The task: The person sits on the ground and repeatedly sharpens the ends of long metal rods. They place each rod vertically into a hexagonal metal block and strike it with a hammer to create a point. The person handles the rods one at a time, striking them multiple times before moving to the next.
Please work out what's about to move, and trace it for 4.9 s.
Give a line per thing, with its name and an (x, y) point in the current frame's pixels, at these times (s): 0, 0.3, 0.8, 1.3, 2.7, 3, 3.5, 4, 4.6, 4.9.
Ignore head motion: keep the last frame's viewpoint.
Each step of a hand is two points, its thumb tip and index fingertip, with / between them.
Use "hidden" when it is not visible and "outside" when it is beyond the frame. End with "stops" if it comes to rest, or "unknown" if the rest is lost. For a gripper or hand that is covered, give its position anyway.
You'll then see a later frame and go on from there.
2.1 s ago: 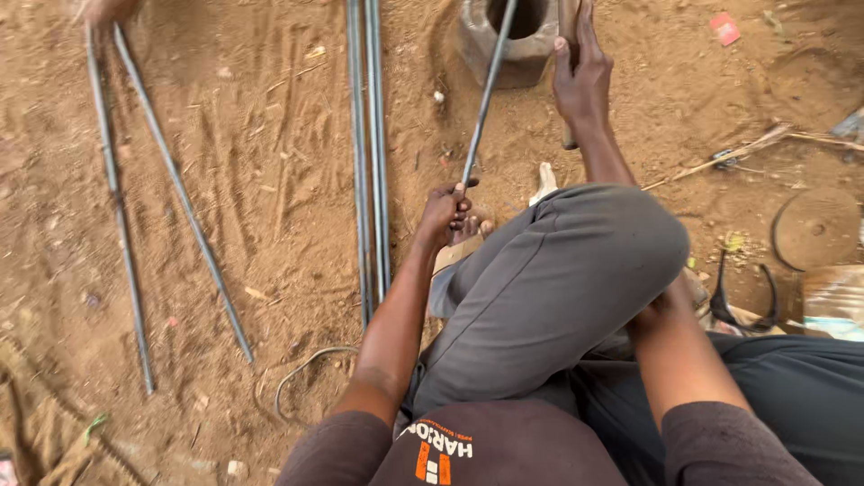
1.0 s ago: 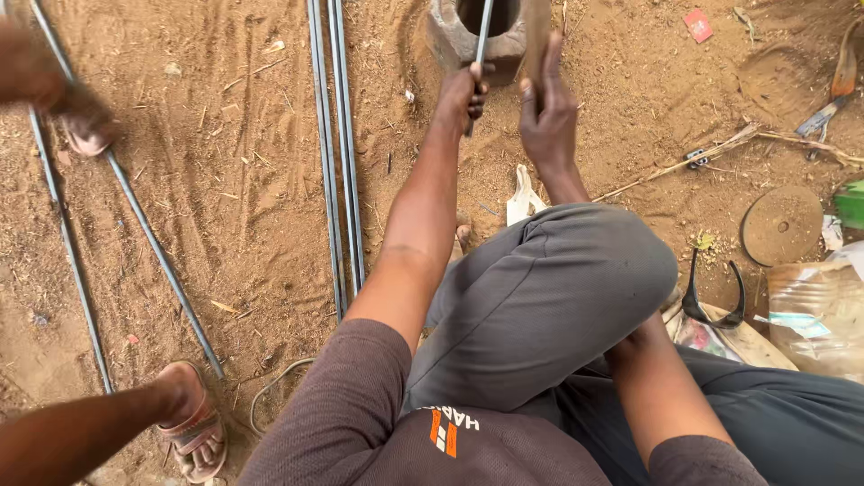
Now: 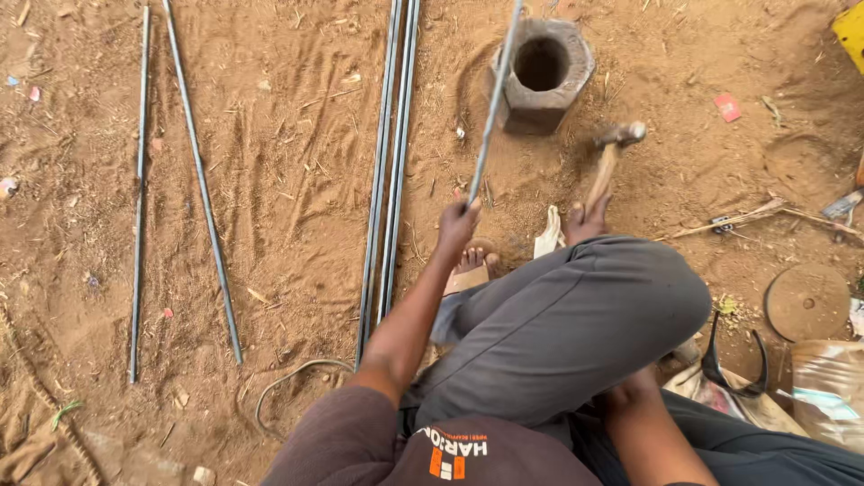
wooden-handled hammer: (607, 165) (600, 170) (601, 170) (576, 172) (535, 214) (535, 214) (535, 214) (535, 214) (535, 214) (535, 203)
long gray metal rod: (506, 57) (415, 120) (411, 131) (411, 131) (422, 158) hidden hidden hidden hidden hidden
long gray metal rod: (201, 175) (201, 175) (201, 175) (201, 175) (201, 175) (201, 175) (242, 248) (304, 178) (285, 162) (286, 161)
left hand: (478, 206)/(476, 217) (408, 274)/(407, 282) (403, 295)/(396, 299) (402, 290)/(388, 291) (415, 300)/(373, 284) (364, 294)/(357, 296) (273, 321)/(271, 322) (248, 206)/(271, 195) (233, 185)/(243, 179) (222, 183)/(241, 172)
right hand: (580, 211)/(614, 194) (578, 221)/(609, 199) (558, 223)/(575, 219) (548, 221)/(560, 222) (608, 235)/(600, 208) (590, 225)/(579, 200) (608, 234)/(602, 209) (562, 195)/(552, 171) (612, 219)/(603, 193) (549, 240)/(553, 213)

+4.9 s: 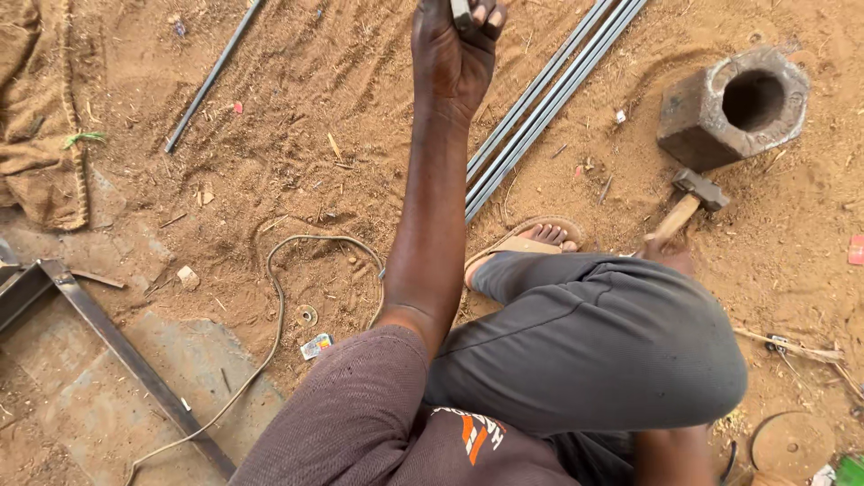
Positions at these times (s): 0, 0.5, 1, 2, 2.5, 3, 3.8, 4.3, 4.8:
wooden-handled hammer: (680, 213) (686, 229) (751, 284) (770, 287) (759, 284) (704, 271) (852, 203) (780, 146) (780, 158)
long gray metal rod: (459, 11) (480, 11) (623, 37) hidden hidden (848, 151) (858, 111) (831, 100) (799, 106)
left hand: outside outside (495, 114)/(507, 122) unknown
right hand: (629, 255)/(646, 235) (565, 330)/(578, 309) (553, 372)/(569, 353) (557, 380)/(570, 367) (577, 358)/(592, 347) (637, 271)/(640, 276) (747, 224)/(800, 227) (740, 151)/(766, 137) (742, 157)/(759, 149)

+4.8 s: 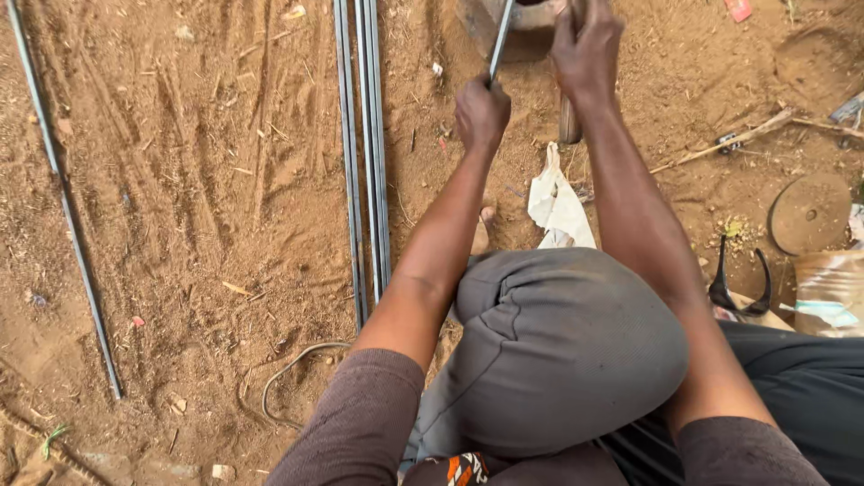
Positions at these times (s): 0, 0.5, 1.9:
wooden-handled hammer: (574, 20) (590, 27) (583, 116)
long gray metal rod: (505, 19) (519, 4) outside
left hand: (494, 85)/(490, 79) (507, 77)/(505, 77) outside
right hand: (562, 15)/outside (570, 47)/(606, 3) (567, 162)/(597, 129)

